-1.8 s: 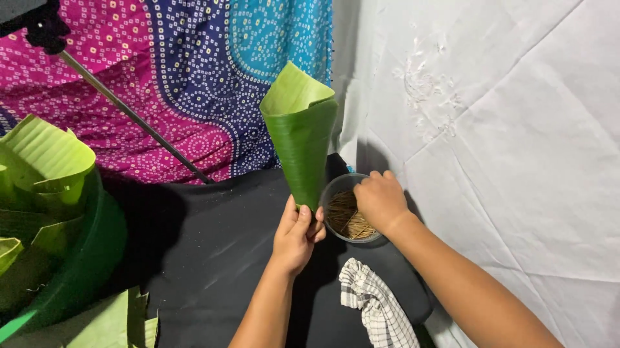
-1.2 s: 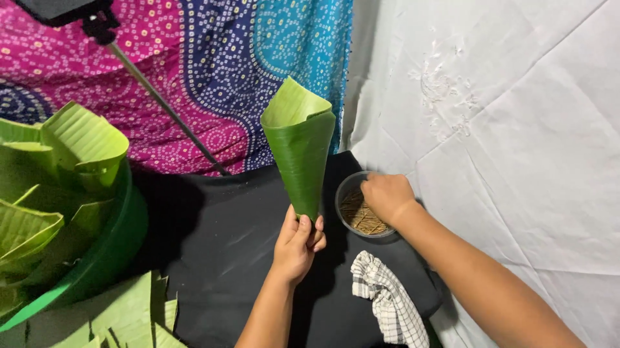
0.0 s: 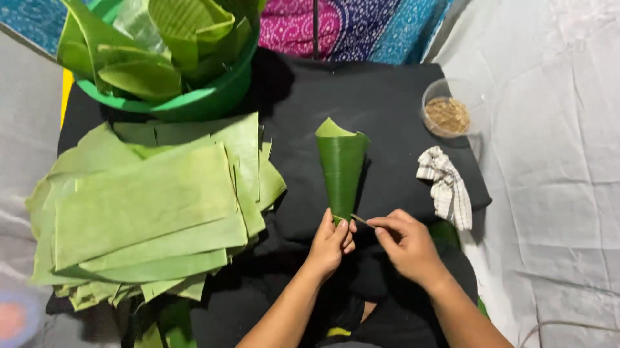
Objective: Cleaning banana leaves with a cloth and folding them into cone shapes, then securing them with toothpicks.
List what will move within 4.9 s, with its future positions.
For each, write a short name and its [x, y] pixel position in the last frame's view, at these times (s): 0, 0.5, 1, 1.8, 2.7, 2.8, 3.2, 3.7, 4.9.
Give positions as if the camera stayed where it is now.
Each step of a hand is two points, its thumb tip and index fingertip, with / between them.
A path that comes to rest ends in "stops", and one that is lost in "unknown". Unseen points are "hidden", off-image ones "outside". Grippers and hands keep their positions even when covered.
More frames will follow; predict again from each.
banana leaf cone: [342, 168] [341, 185] [344, 183] [341, 184] stops
wooden toothpick: [363, 221] [354, 246] [354, 244] [351, 243] [354, 243] [353, 243] [352, 243] stops
left hand: [344, 221]/[348, 208] [345, 243]/[346, 225] [345, 244]/[348, 225] [345, 242]/[347, 226] [340, 238]/[345, 235] [341, 238]/[345, 236] [340, 237]/[344, 238] [337, 237]/[329, 227] [339, 244]/[341, 236]
right hand: [378, 231]/[370, 226] [371, 253]/[362, 248] [367, 253]/[361, 248] [366, 250]/[360, 246] [365, 248]/[362, 247] [365, 249]/[362, 248] [363, 248]/[360, 247] [361, 246]/[357, 245] [357, 250]/[354, 246]

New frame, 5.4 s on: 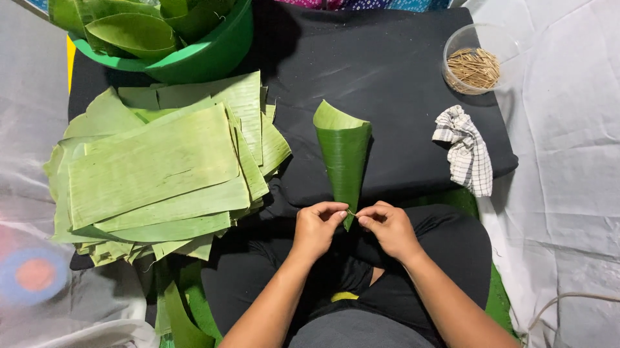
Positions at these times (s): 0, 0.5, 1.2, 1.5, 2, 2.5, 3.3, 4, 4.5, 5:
banana leaf cone: [343, 157] [345, 158] [333, 166] [356, 169] [354, 163] [340, 142] [334, 134] [343, 151] [346, 162] [350, 137]
wooden toothpick: [353, 214] [353, 215] [349, 218] [357, 229] [354, 221] hidden hidden hidden [348, 213] hidden
white checkered cloth: [465, 149] [465, 149] [465, 149] [465, 149] [449, 130] [349, 164] [330, 149] [349, 109] [330, 135] [328, 165]
left hand: [343, 216]/[346, 208] [346, 217]/[348, 209] [345, 222]/[334, 202] [351, 227]/[347, 212] [351, 199]/[350, 196] [341, 190]/[328, 174] [344, 190]/[338, 181] [344, 190]/[337, 180] [346, 192]/[337, 180] [350, 192]/[340, 182]
right hand: [361, 220]/[358, 217] [360, 216]/[356, 217] [355, 213]/[358, 198] [354, 213]/[359, 194] [435, 144]/[452, 109] [367, 170]/[343, 158] [347, 145]/[324, 142] [362, 112]/[334, 99] [349, 139]/[323, 132] [341, 166]/[326, 161]

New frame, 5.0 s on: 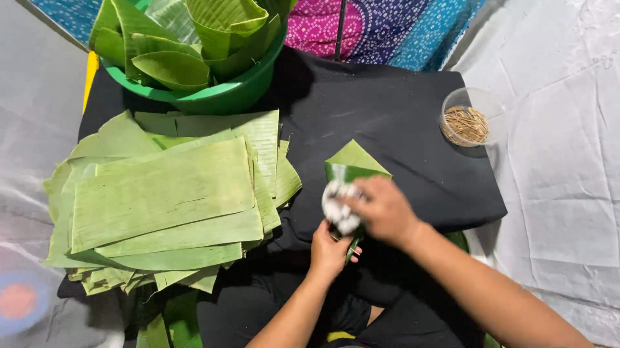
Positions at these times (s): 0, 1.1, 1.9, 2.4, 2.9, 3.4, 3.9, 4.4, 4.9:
banana leaf cone: [356, 179] [358, 168] [353, 182] [358, 178] [351, 189] [349, 194] [357, 177] [349, 196] [356, 192]
wooden toothpick: hidden [375, 232] [356, 237] stops
white checkered cloth: [341, 205] [422, 169] [401, 151] [335, 203] [365, 140] [350, 160] [330, 203] [350, 166] [370, 155]
left hand: [354, 231]/[343, 220] [368, 258]/[362, 220] [345, 227]/[335, 219] [336, 230]/[338, 228] [342, 226]/[342, 225] stops
right hand: [353, 206]/[338, 200] [374, 207]/[397, 171] [405, 164]/[400, 145] [329, 242]/[324, 213] [382, 155]/[362, 136] [370, 174]/[347, 159] [349, 213]/[323, 200] [363, 189]/[342, 170] [383, 166]/[363, 151]

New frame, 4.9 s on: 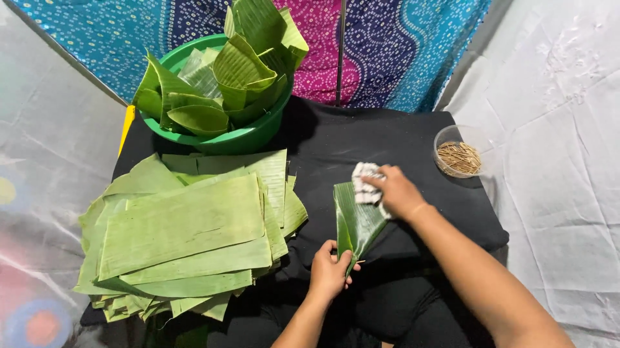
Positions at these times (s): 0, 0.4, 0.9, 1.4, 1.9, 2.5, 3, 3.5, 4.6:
banana leaf cone: [358, 218] [357, 219] [373, 228] [385, 237] [371, 242] [395, 251] [377, 253] [351, 239] [142, 58]
wooden toothpick: [360, 262] [360, 275] [371, 291] [385, 311] [377, 321] [364, 321] [354, 321] hidden hidden
white checkered cloth: [368, 184] [394, 183] stops
left hand: [348, 253]/[347, 253] [349, 266]/[350, 261] [362, 294]/[369, 278] [372, 295]/[349, 257] [358, 264]/[352, 235] [353, 261]/[361, 244] [352, 277]/[348, 256] [328, 270]/[326, 246] [148, 87]/[107, 30]
right hand: [383, 193]/[364, 180] [409, 211]/[420, 186] [376, 234]/[373, 206] [388, 247]/[393, 221] [381, 257]/[380, 222] [406, 250]/[403, 218] [424, 247]/[388, 242] [372, 252]/[370, 237] [208, 75]/[201, 34]

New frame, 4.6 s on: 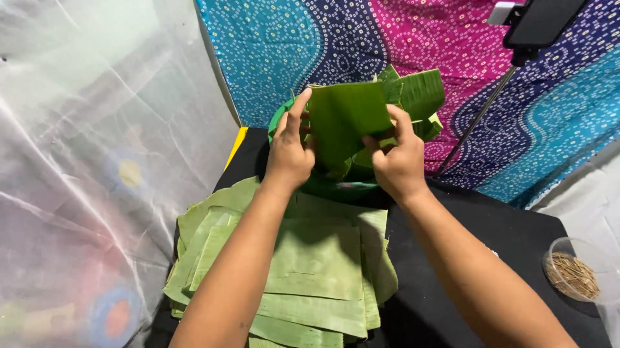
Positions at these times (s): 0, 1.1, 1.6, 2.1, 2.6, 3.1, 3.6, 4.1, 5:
banana leaf cone: [347, 124] [335, 159] stops
flat banana leaf sheet with a wavy edge: [315, 311] [315, 311] [315, 311] [315, 311] [315, 311] [312, 316] [440, 303] [480, 328] [468, 311]
long rectangular banana leaf sheet: [286, 259] [286, 259] [286, 259] [286, 259] [297, 267] [279, 253] [297, 263] [290, 266] [290, 266]
left hand: [309, 136]/[306, 89] [286, 167]/[278, 134] [235, 274]/[214, 258] [234, 280]/[208, 265] [231, 286]/[214, 267] [199, 267]/[194, 270] [240, 279]/[226, 269] outside/[388, 310] [399, 306]/[388, 301]
right hand: [368, 140]/[382, 108] [361, 174]/[373, 144] [355, 291]/[364, 265] [368, 291]/[372, 268] [383, 277]/[382, 272] [373, 313]/[379, 258] outside/[508, 312] outside [525, 305]/[519, 302]

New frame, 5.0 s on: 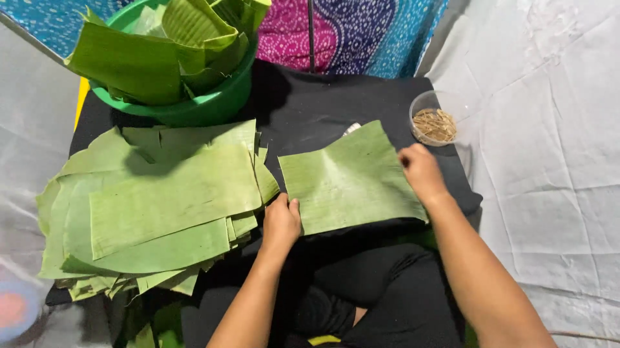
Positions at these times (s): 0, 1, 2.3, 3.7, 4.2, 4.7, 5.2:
white checkered cloth: [353, 129] [329, 186] [370, 180] [366, 138] [361, 155] [319, 189] [413, 186]
flat banana leaf sheet with a wavy edge: [349, 184] [371, 178] [355, 183] [353, 188] [350, 189] [370, 184] [354, 187]
left hand: [296, 202]/[290, 202] [299, 209]/[302, 209] stops
right hand: [404, 164]/[399, 163] [314, 212]/[294, 194] [370, 181]/[365, 169] [369, 151]/[362, 137] [361, 160]/[354, 148] [327, 198]/[320, 185] [410, 186]/[410, 176]

